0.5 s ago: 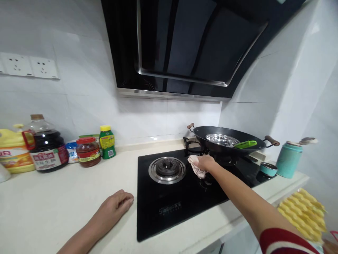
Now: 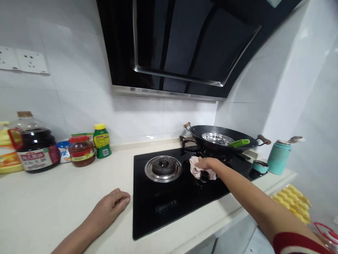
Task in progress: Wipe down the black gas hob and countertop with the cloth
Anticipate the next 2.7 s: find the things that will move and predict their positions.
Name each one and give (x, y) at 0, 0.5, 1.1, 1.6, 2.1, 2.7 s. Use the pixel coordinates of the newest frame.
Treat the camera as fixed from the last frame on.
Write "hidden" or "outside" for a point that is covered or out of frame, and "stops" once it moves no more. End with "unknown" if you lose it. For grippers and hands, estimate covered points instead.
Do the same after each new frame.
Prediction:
pale pink cloth: (200, 169) (206, 180) (219, 205) (229, 174) (216, 167) (183, 171)

